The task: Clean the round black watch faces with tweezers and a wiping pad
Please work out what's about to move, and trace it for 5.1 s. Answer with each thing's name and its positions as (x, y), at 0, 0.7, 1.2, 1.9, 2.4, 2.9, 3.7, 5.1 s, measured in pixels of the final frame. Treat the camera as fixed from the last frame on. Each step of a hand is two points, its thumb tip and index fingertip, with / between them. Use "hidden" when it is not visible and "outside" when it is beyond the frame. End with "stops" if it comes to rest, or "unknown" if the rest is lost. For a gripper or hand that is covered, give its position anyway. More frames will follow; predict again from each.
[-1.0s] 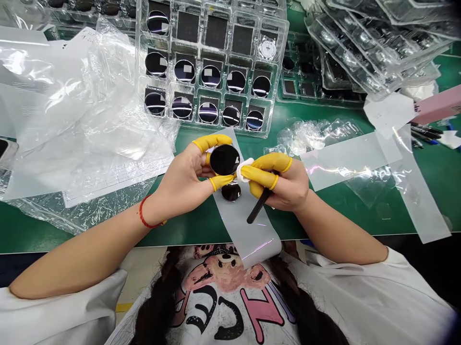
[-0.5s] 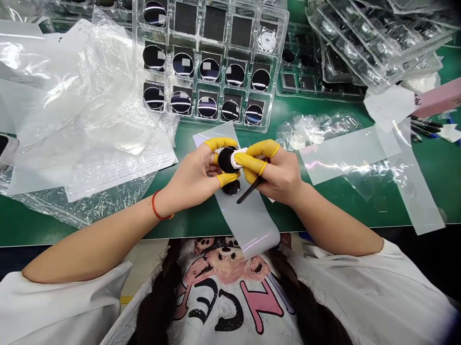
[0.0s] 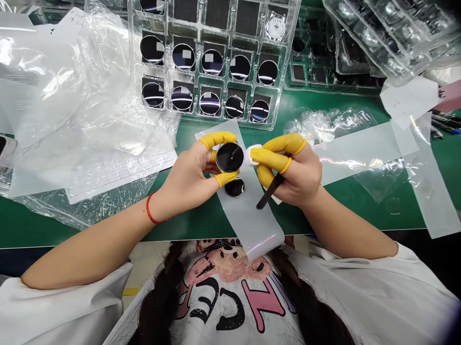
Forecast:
round black watch face: (229, 157) (230, 161) (216, 138) (204, 127) (213, 137) (212, 120) (217, 124) (216, 124)
black tweezers: (274, 185) (258, 181) (262, 171) (292, 123) (289, 119) (283, 120) (276, 116) (275, 111)
small white cloth: (253, 154) (243, 152) (250, 144) hidden hidden hidden hidden hidden
left hand: (237, 177)/(236, 143) (239, 180)/(236, 148) (236, 156)/(217, 122) (211, 147)/(208, 116) (219, 151)/(214, 120) (226, 139)/(219, 110) (223, 146)/(222, 111) (228, 146)/(220, 110)
right hand: (252, 164)/(238, 161) (252, 163)/(234, 156) (260, 153)/(245, 144) (274, 115)/(263, 133) (255, 126)/(257, 124) (255, 125)/(259, 131) (246, 120)/(251, 122) (242, 121)/(251, 122)

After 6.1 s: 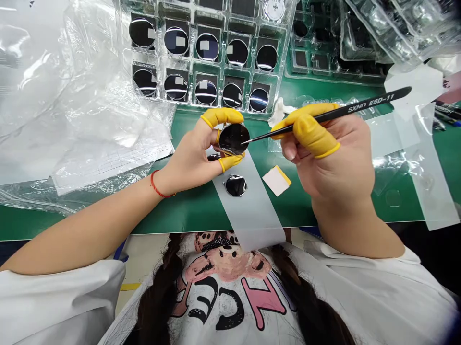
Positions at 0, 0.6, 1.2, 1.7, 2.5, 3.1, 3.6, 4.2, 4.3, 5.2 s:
round black watch face: (234, 139) (231, 137) (232, 138) (232, 139) (209, 122) (214, 130) stops
round black watch face: (236, 185) (236, 185) (236, 185) (236, 185) (236, 185) (236, 185) (236, 185) (236, 185) (236, 185) (238, 201)
black tweezers: (328, 116) (325, 109) (324, 108) (323, 108) (357, 88) (289, 84) hidden hidden hidden (311, 137)
left hand: (244, 164)/(241, 121) (245, 157)/(238, 118) (244, 158)/(238, 119) (243, 156)/(240, 119) (216, 145)/(215, 112) (205, 149)/(199, 105) (234, 236)/(250, 239) (224, 247)/(228, 242) (214, 242)/(226, 241) (231, 205)/(238, 175)
right hand: (293, 118)/(281, 132) (293, 106)/(288, 119) (298, 106)/(288, 124) (295, 105)/(288, 118) (326, 84)/(315, 89) (305, 82)/(311, 85) (290, 99)/(288, 109) (361, 87)/(347, 87) (341, 111)/(337, 104) (272, 184)/(280, 182)

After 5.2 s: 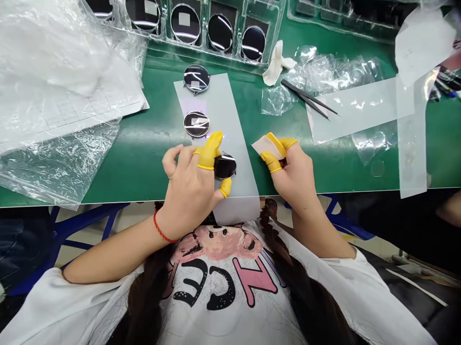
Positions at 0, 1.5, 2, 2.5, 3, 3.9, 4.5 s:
white and yellow wiping pad: (269, 149) (247, 152) (244, 150) (245, 151) (223, 170) (230, 187) (242, 168)
left hand: (217, 172)/(224, 133) (220, 179)/(220, 139) (220, 179)/(214, 133) (216, 179)/(222, 142) (222, 178)/(224, 156) (221, 177)/(221, 156) (226, 177)/(217, 160)
right hand: (262, 152)/(271, 151) (246, 153)/(248, 156) (243, 151)/(247, 156) (244, 151)/(245, 153) (227, 173)/(220, 172) (238, 188)/(228, 189) (240, 167)/(245, 171)

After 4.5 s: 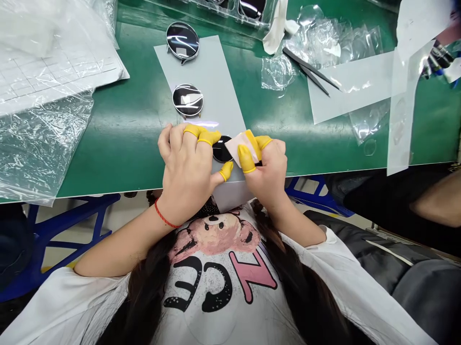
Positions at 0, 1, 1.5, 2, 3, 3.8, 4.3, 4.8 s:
white and yellow wiping pad: (243, 149) (248, 136) (242, 138) (264, 126) (242, 119) (242, 138) (304, 95) (313, 99)
left hand: (224, 161)/(214, 143) (225, 161)/(214, 144) (226, 163)/(213, 147) (221, 173)/(224, 149) (218, 181)/(222, 154) (220, 165)/(222, 127) unknown
right hand: (240, 148)/(244, 153) (243, 136)/(248, 143) (241, 140)/(245, 147) (261, 127)/(257, 127) (236, 114)/(242, 119) (231, 140)/(238, 151) (306, 81)/(289, 93) (300, 93)/(299, 86)

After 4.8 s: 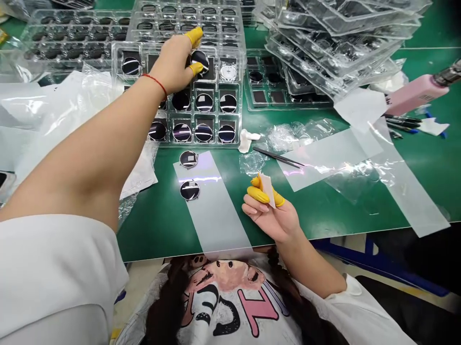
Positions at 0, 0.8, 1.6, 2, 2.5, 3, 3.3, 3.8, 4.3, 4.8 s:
round black watch face: (188, 77) (203, 72) stops
round black watch face: (189, 191) (189, 190) (210, 220) (213, 219) stops
white and yellow wiping pad: (267, 190) (257, 193) (220, 224) (234, 208) (231, 208) (218, 209) (223, 203) (230, 202) (223, 197) (215, 218)
right hand: (258, 185)/(255, 183) (253, 186)/(256, 197) (215, 223)/(218, 222) (229, 208)/(234, 209) (225, 209)/(231, 210) (209, 210)/(225, 215) (215, 203)/(229, 207) (221, 205)/(229, 204) (216, 199)/(221, 199) (218, 221)/(211, 219)

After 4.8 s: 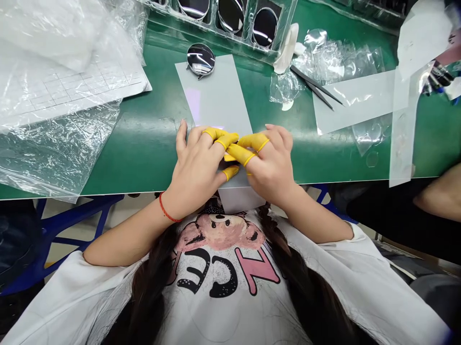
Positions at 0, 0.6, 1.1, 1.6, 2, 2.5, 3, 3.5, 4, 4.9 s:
round black watch face: (201, 59) (201, 59) (201, 59) (201, 59) (201, 59) (201, 59) (201, 59) (201, 59) (212, 100) (229, 160)
white and yellow wiping pad: (235, 153) (248, 160) (255, 161) (256, 157) (248, 159) (260, 143) (275, 141) (273, 141) (267, 142) (241, 162)
left hand: (230, 164)/(236, 139) (232, 163)/(237, 141) (232, 164)/(235, 143) (234, 166)/(228, 150) (234, 164)/(226, 148) (232, 163)/(227, 142) unknown
right hand: (240, 156)/(228, 155) (255, 165)/(239, 158) (254, 168)/(244, 163) (255, 155)/(257, 160) (252, 158)/(250, 155) (256, 142)/(255, 149) (271, 141)/(267, 140) (271, 141)/(267, 140) (264, 142)/(261, 140) (236, 162)/(237, 165)

